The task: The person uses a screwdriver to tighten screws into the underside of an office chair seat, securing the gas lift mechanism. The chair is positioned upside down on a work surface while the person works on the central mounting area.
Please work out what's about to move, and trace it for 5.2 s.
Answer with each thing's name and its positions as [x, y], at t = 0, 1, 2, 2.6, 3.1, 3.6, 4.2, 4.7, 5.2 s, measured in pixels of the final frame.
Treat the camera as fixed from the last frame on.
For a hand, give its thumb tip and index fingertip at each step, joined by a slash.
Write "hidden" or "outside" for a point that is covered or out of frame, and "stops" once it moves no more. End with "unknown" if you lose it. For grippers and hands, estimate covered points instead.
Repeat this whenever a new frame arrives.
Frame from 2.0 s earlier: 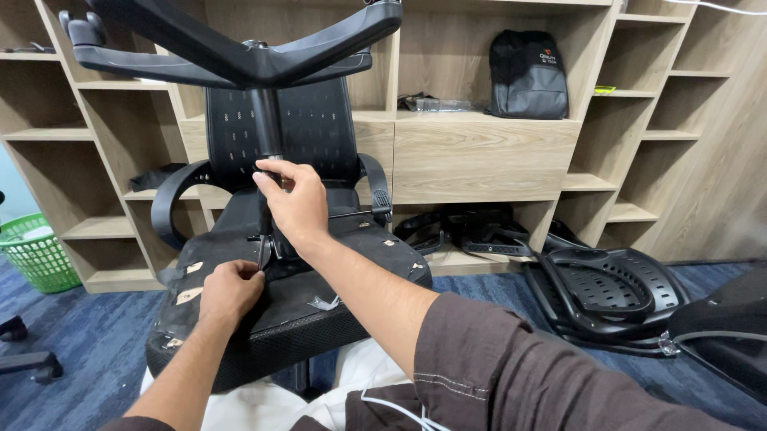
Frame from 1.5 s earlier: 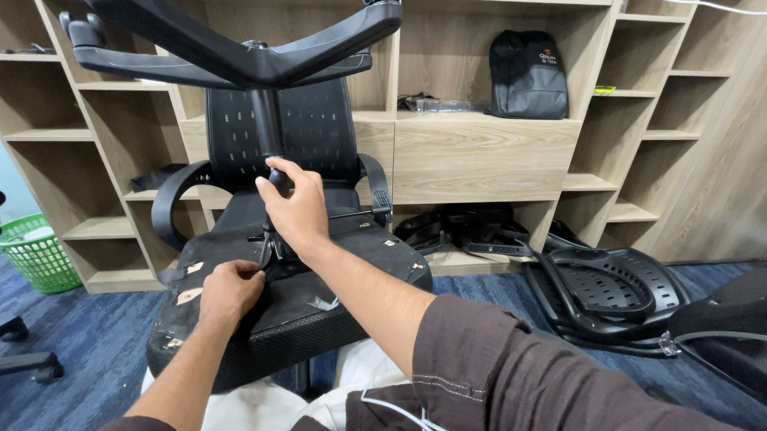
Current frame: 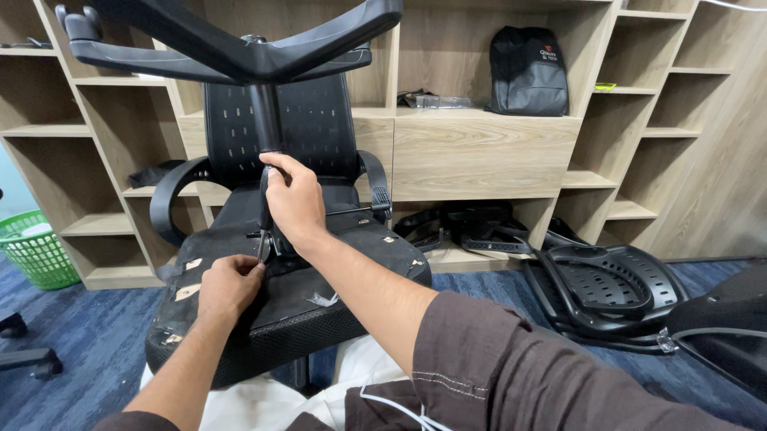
black-handled screwdriver: [265, 208] [267, 208] [265, 210] [263, 209] [262, 210] [265, 209] [255, 209] [250, 207] [247, 211]
left hand: [261, 266]/[256, 262] [264, 268]/[255, 262] [263, 267]/[254, 261] [257, 268]/[255, 260] [251, 277]/[258, 259] [245, 278]/[255, 256] [247, 278]/[252, 252] [254, 263]/[255, 249] [264, 246]/[257, 254]
right hand: [270, 169]/[262, 156] [271, 175]/[268, 153] [264, 175]/[260, 158] [260, 183]/[259, 155] [258, 183]/[256, 155] [261, 180]/[258, 152] [246, 168]/[245, 145] [246, 175]/[240, 151] [237, 188]/[238, 162]

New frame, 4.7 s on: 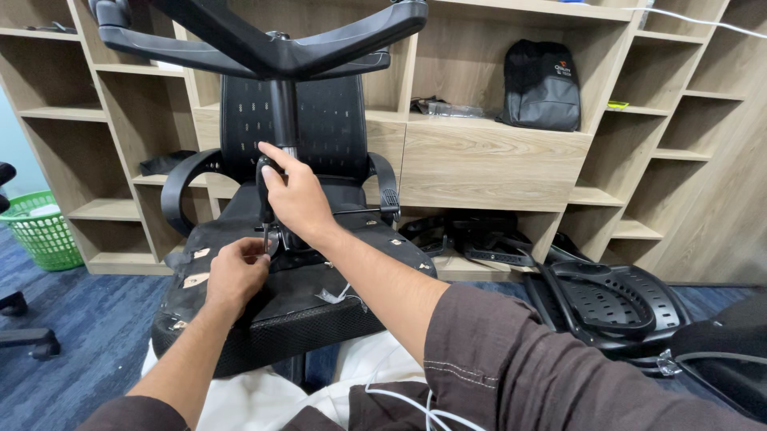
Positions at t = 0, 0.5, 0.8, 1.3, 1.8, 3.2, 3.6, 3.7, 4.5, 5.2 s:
left hand: [264, 257]/[266, 244] [275, 242]/[267, 249] stops
right hand: [264, 170]/[259, 146] [255, 182]/[257, 157] [244, 177]/[239, 150] [250, 179]/[244, 150] [247, 183]/[241, 159] [251, 181]/[246, 153] [256, 180]/[250, 158] [258, 178]/[254, 155] [250, 176]/[276, 172] [236, 179]/[257, 166]

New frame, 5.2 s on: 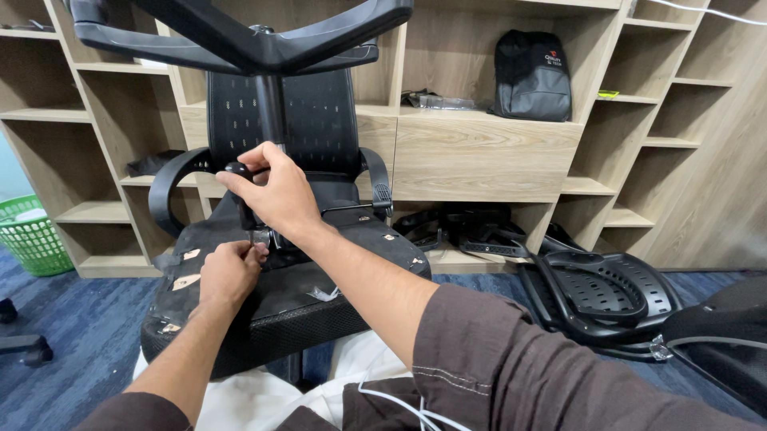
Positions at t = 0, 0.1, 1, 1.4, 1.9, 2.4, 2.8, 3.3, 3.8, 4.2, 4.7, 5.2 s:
black-handled screwdriver: [246, 208] [246, 207] [247, 206] [253, 208] [255, 210] [261, 209] [261, 212] [256, 212] [307, 205] [381, 211] [392, 211] [413, 211]
left hand: [261, 244]/[260, 253] [260, 243]/[262, 254] [258, 245]/[263, 253] [262, 243]/[261, 254] [262, 244]/[263, 253] [267, 246]/[263, 253] [271, 255]/[262, 249] [269, 249]/[262, 252] [324, 252]/[326, 254] [381, 269]/[379, 260] [385, 269]/[381, 265] [405, 265]/[405, 259]
right hand: [221, 178]/[244, 164] [226, 170]/[229, 149] [236, 174]/[231, 152] [242, 178]/[251, 156] [237, 178]/[258, 165] [242, 174]/[269, 165] [242, 173]/[266, 166] [247, 175]/[254, 166] [293, 192]/[301, 153] [373, 185]/[385, 148] [390, 176]/[400, 151] [412, 176]/[421, 150]

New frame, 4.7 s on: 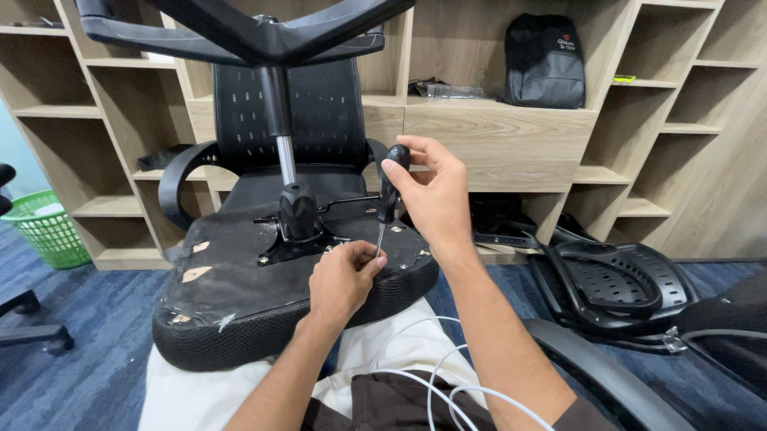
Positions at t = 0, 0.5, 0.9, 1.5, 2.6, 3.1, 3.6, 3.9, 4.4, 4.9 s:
black-handled screwdriver: [388, 201] [410, 201] [423, 200] [438, 199] stops
left hand: [383, 261]/[379, 256] [404, 257]/[403, 250] [420, 248]/[419, 241] [431, 245]/[429, 240] [432, 259]/[426, 239] stops
right hand: [385, 166]/[395, 139] [408, 165]/[418, 137] [418, 171]/[426, 140] [439, 169]/[441, 143] [452, 146]/[452, 133] [444, 138]/[437, 129] [446, 139]/[438, 132] [440, 141]/[435, 132] [450, 140]/[443, 132] [443, 140]/[440, 133]

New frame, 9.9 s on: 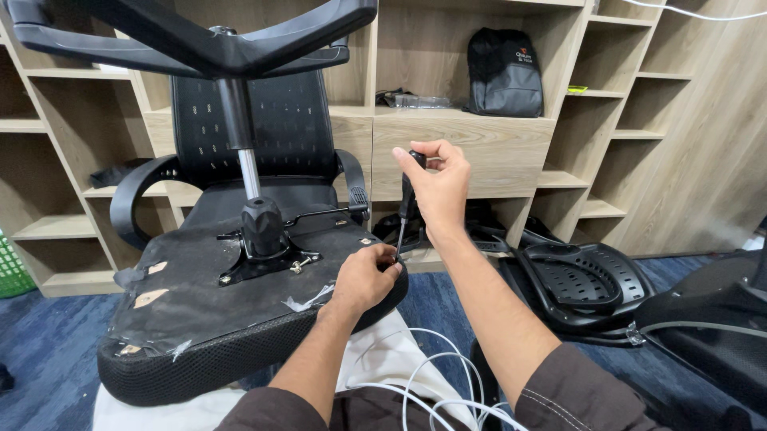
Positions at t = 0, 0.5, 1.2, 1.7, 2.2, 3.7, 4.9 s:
right hand: [399, 153]/[409, 149] [401, 152]/[407, 147] [404, 153]/[409, 146] [412, 150]/[411, 141] [406, 155]/[408, 145] [410, 153]/[412, 144] [417, 152]/[411, 142]

